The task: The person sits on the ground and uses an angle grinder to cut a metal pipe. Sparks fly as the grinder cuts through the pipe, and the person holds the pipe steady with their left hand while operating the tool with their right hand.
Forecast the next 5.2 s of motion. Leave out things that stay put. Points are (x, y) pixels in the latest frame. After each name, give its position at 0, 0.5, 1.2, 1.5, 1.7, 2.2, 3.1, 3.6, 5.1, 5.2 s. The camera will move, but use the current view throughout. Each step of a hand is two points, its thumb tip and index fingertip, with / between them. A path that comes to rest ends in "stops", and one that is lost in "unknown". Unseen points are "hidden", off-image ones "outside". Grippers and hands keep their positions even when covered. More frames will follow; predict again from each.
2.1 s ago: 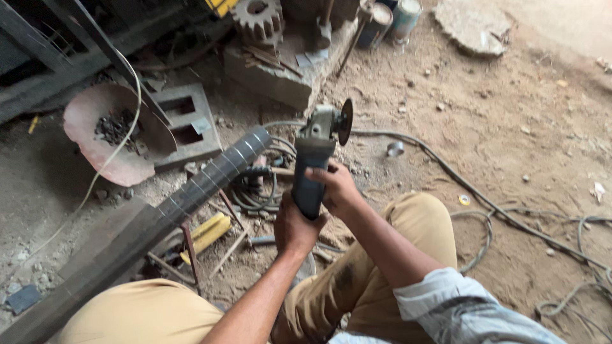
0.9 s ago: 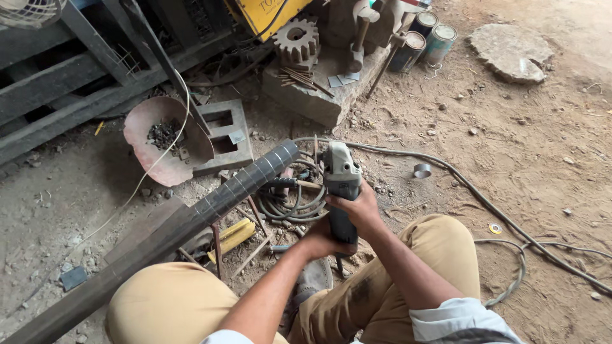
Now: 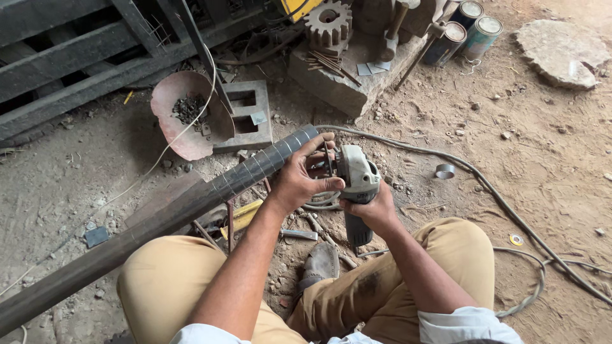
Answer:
angle grinder: (358, 191) (361, 192) (359, 192) (358, 192) (359, 191) (371, 177) (384, 163) (383, 163) (380, 130) (368, 145)
long dark metal pipe with chalk marks: (167, 219) (167, 219) (167, 219) (167, 219) (167, 219) (167, 219) (167, 219) (167, 219) (120, 250) (131, 239)
left hand: (342, 187)/(332, 137) (346, 194)/(327, 135) (346, 201)/(328, 135) (322, 157)/(328, 169) (311, 167)/(317, 175) (375, 243)/(361, 226) (387, 230)/(374, 225) (387, 231)/(371, 218) (200, 239)/(181, 191) (191, 231)/(179, 193)
right hand: (341, 204)/(349, 181) (344, 205)/(347, 189) (345, 204)/(350, 187) (344, 205)/(347, 188) (345, 204)/(347, 189) (390, 176)/(360, 174) (409, 164)/(378, 167) (405, 163)/(371, 167) (369, 145)/(378, 127) (358, 157)/(364, 142)

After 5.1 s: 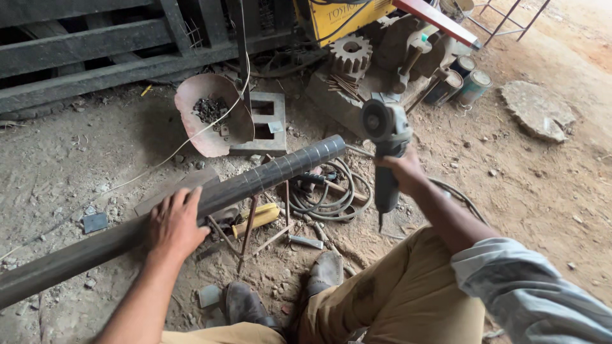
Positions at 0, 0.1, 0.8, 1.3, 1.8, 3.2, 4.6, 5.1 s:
angle grinder: (388, 150) (376, 161) (355, 182) (357, 177) (357, 178) (360, 178) stops
long dark metal pipe with chalk marks: (182, 213) (185, 208) (191, 208) (196, 202) (196, 201) (195, 201) (190, 203) (190, 201)
left hand: (210, 231)/(200, 181) (199, 224)/(195, 183) (192, 214)/(193, 197) (189, 220)/(189, 194) (190, 223)/(179, 191) (199, 221)/(185, 188) (202, 220)/(188, 185) (201, 217)/(185, 181)
right hand: (378, 162)/(386, 147) (367, 171)/(373, 159) (344, 194)/(347, 182) (346, 187)/(354, 176) (347, 187)/(353, 179) (351, 190)/(354, 181) stops

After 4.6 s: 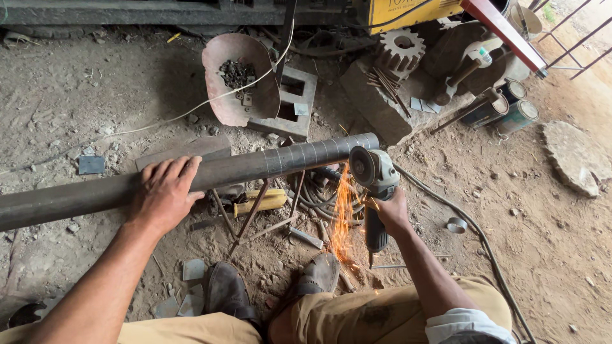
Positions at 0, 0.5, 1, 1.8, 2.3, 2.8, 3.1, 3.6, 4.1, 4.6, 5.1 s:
long dark metal pipe with chalk marks: (194, 178) (195, 175) (207, 174) (208, 174) (201, 177) (197, 178) stops

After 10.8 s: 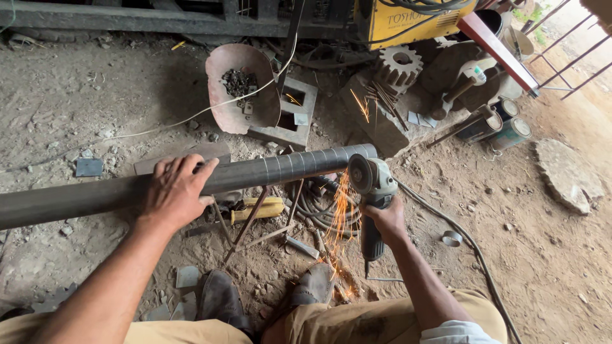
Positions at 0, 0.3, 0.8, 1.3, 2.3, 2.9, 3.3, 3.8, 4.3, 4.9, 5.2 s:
left hand: (209, 203)/(211, 158) (209, 197)/(206, 156) (212, 198)/(211, 157) (213, 198)/(212, 156) (214, 198)/(214, 158) (219, 198)/(215, 158) stops

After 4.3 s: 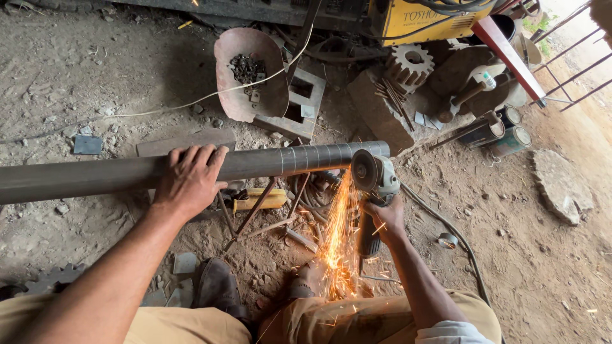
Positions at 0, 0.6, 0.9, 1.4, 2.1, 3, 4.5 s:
long dark metal pipe with chalk marks: (199, 168) (199, 169) (197, 168) (184, 156) (186, 167) (191, 170) (192, 168)
left hand: (224, 185)/(222, 146) (221, 186)/(222, 146) (221, 185)/(223, 145) (216, 187)/(209, 131) (208, 190)/(208, 156) (212, 188)/(210, 160) (215, 184)/(208, 154)

